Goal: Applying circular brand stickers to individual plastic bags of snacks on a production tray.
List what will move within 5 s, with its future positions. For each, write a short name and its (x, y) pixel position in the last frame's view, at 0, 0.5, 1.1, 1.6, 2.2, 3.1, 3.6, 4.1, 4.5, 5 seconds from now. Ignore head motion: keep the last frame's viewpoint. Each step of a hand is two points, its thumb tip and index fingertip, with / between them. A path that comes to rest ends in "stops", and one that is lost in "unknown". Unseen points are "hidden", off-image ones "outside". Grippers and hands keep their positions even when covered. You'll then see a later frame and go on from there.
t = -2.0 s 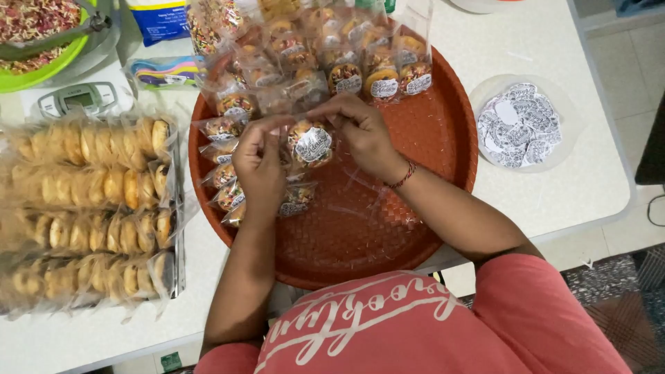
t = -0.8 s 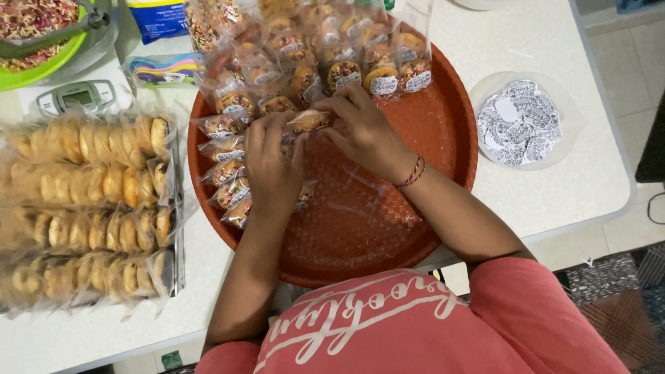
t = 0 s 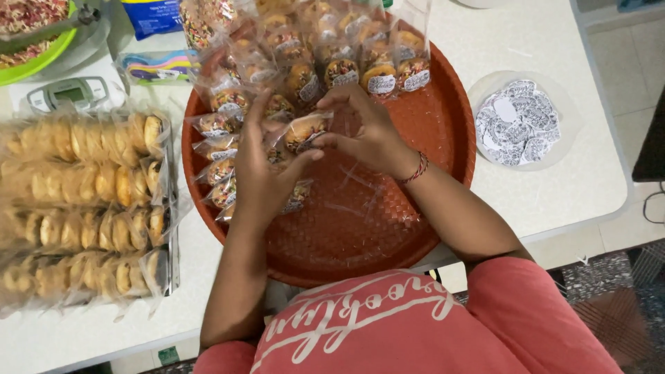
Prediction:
bagged sprinkle donut with sticker: (306, 131) (264, 233) (260, 219) (269, 215) hidden hidden hidden hidden hidden hidden
bagged golden donut with sticker: (379, 79) (379, 79) (379, 79) (377, 79) (330, 138) (313, 131) (317, 130) (314, 128) (285, 118) (292, 120)
left hand: (318, 150)/(264, 95) (269, 244)/(260, 220) (269, 234)/(233, 223) (306, 208)/(275, 192) (321, 113)/(335, 103) (317, 106)/(316, 99) (324, 114)/(302, 98) (329, 115)/(314, 107) (252, 95)/(237, 94) (261, 94)/(239, 89)
right hand: (315, 139)/(323, 98) (340, 98)/(334, 96) (439, 37)/(444, 19) (387, 57)/(392, 43) (337, 119)/(333, 113) (354, 84)/(336, 98) (326, 120)/(322, 111) (345, 115)/(345, 111) (395, 68)/(406, 73) (378, 101)/(361, 110)

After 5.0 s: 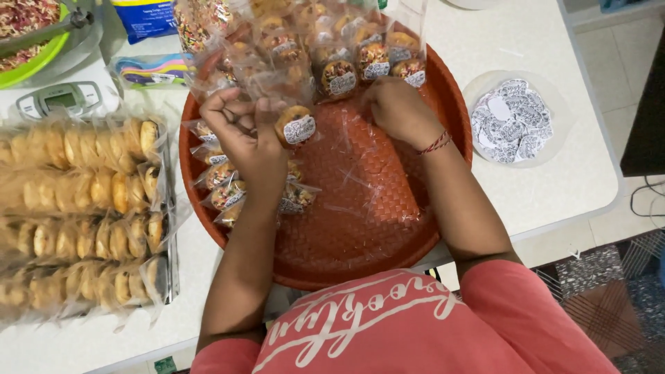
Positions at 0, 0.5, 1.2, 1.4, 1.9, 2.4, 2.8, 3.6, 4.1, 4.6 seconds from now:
bagged golden donut with sticker: (296, 125) (302, 130) (320, 113) (323, 111) (323, 113) (318, 105) (313, 102) (311, 108) (316, 110) (327, 108)
left hand: (262, 99)/(239, 94) (263, 101)/(233, 93) (294, 107)/(258, 66) (304, 107)/(301, 71) (312, 114)/(307, 86) (322, 121)/(295, 76) (309, 123)/(291, 81) (306, 126)/(294, 96) (308, 128)/(292, 106) (327, 127)/(299, 110)
right hand: (376, 103)/(359, 113) (325, 131)/(327, 107) (331, 127)/(315, 90) (335, 126)/(321, 89) (334, 126)/(319, 86) (324, 130)/(320, 66) (326, 123)/(318, 73) (324, 125)/(314, 89) (328, 123)/(328, 102) (333, 128)/(340, 98)

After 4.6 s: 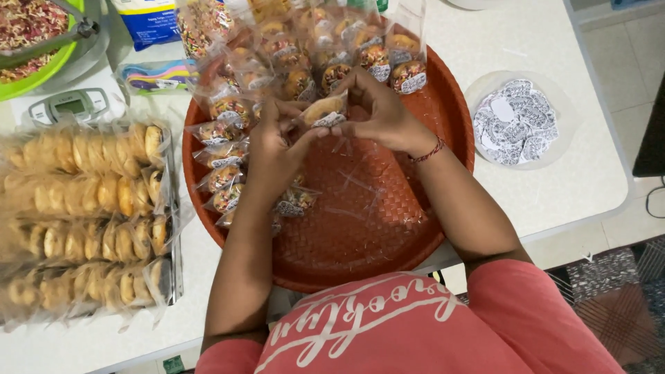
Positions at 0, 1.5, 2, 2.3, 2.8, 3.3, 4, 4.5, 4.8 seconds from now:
bagged golden donut with sticker: (325, 111) (333, 123) (299, 218) (294, 224) (283, 221) (273, 222) stops
bagged sprinkle donut with sticker: (408, 77) (408, 77) (408, 77) (408, 77) (408, 77) (408, 77) (356, 130) (305, 142) (315, 148)
left hand: (325, 129)/(298, 113) (265, 160)/(257, 156) (288, 240)/(282, 235) (273, 228)/(264, 229) (277, 231)/(256, 229) (255, 228)/(239, 234) (297, 192)/(289, 180) (275, 122)/(291, 98) (288, 118)/(307, 117)
right hand: (332, 131)/(339, 100) (334, 149)/(351, 90) (314, 230)/(306, 200) (307, 236)/(305, 214) (291, 234)/(286, 208) (317, 184)/(323, 158) (356, 115)/(355, 108) (298, 136)/(310, 128) (309, 129)/(310, 123)

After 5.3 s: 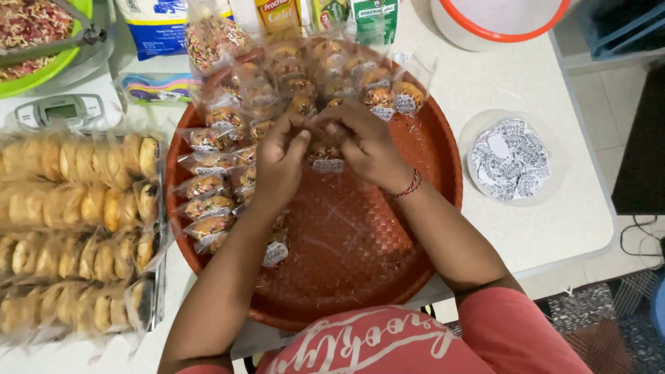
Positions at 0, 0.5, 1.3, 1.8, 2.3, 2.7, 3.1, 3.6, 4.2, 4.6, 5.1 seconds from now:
bagged sprinkle donut with sticker: (326, 155) (330, 152) (320, 153) (317, 154) (301, 142) (289, 134) (295, 139) (297, 140) (300, 141) stops
left hand: (305, 132)/(316, 129) (323, 134)/(324, 135) (318, 136)/(317, 139) (311, 134)/(312, 138) (275, 119)/(278, 122) (251, 115)/(256, 116) (258, 114)/(262, 118) stops
right hand: (326, 123)/(314, 117) (341, 105)/(330, 115) (319, 130)/(319, 128) (342, 104)/(341, 111) (388, 76)/(386, 85) (346, 106)/(348, 111) (329, 153)/(326, 145) (325, 126)/(319, 118) (327, 127)/(321, 113) (343, 97)/(363, 100) (329, 122)/(336, 108)

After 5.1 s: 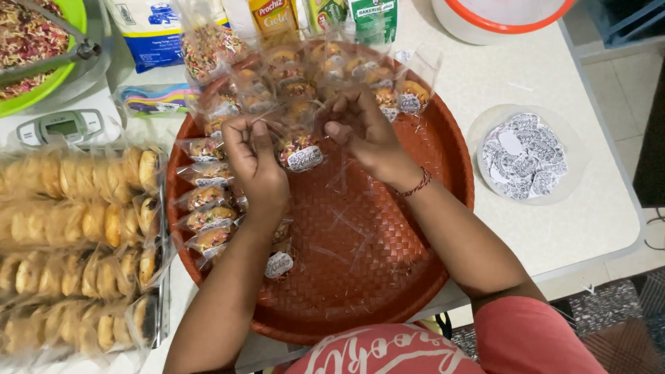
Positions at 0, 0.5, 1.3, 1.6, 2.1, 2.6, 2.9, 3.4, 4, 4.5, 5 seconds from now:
bagged sprinkle donut with sticker: (301, 152) (300, 154) (311, 139) (309, 135) (310, 134) (316, 124) (314, 124) (316, 127) (318, 131) (320, 123) (317, 125)
left hand: (257, 122)/(262, 123) (255, 123)/(259, 123) (289, 124)/(285, 126) (279, 119)/(276, 124) (280, 120)/(292, 119) (313, 142)/(288, 97) (313, 142)/(289, 102) (315, 145)/(295, 112) (319, 145)/(300, 122) (319, 141)/(289, 126) (315, 135)/(294, 119)
right hand: (329, 128)/(336, 112) (317, 156)/(299, 147) (322, 143)/(305, 115) (320, 140)/(309, 102) (321, 143)/(311, 100) (328, 141)/(325, 86) (322, 142)/(321, 90) (326, 141)/(317, 102) (327, 144)/(328, 117) (331, 134)/(337, 110) (321, 137)/(340, 87)

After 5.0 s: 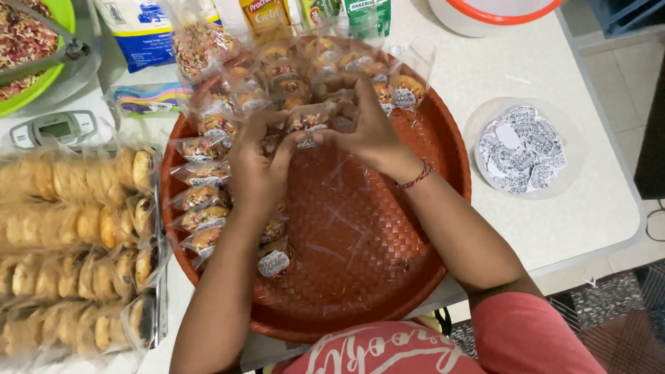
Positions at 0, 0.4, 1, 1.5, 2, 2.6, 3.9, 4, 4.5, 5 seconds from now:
bagged sprinkle donut with sticker: (309, 123) (315, 236) (279, 296) (287, 289) stops
bagged golden donut with sticker: (406, 91) (406, 91) (406, 91) (406, 91) (406, 91) (406, 91) (406, 91) (404, 90) (425, 67) (328, 142)
left hand: (307, 132)/(285, 117) (242, 114)/(255, 123) (300, 156)/(291, 168) (271, 136)/(280, 118) (279, 133)/(283, 117) (272, 132)/(277, 113) (280, 131)/(278, 111) (280, 132)/(278, 111) (280, 133)/(279, 111) (293, 127)/(291, 120)
right hand: (313, 135)/(332, 84) (332, 255)/(312, 229) (298, 307)/(268, 281) (361, 90)/(355, 62) (333, 109)/(344, 67) (333, 146)/(327, 151) (421, 71)/(430, 45) (415, 76)/(420, 63) (445, 61)/(447, 59) (330, 119)/(339, 110)

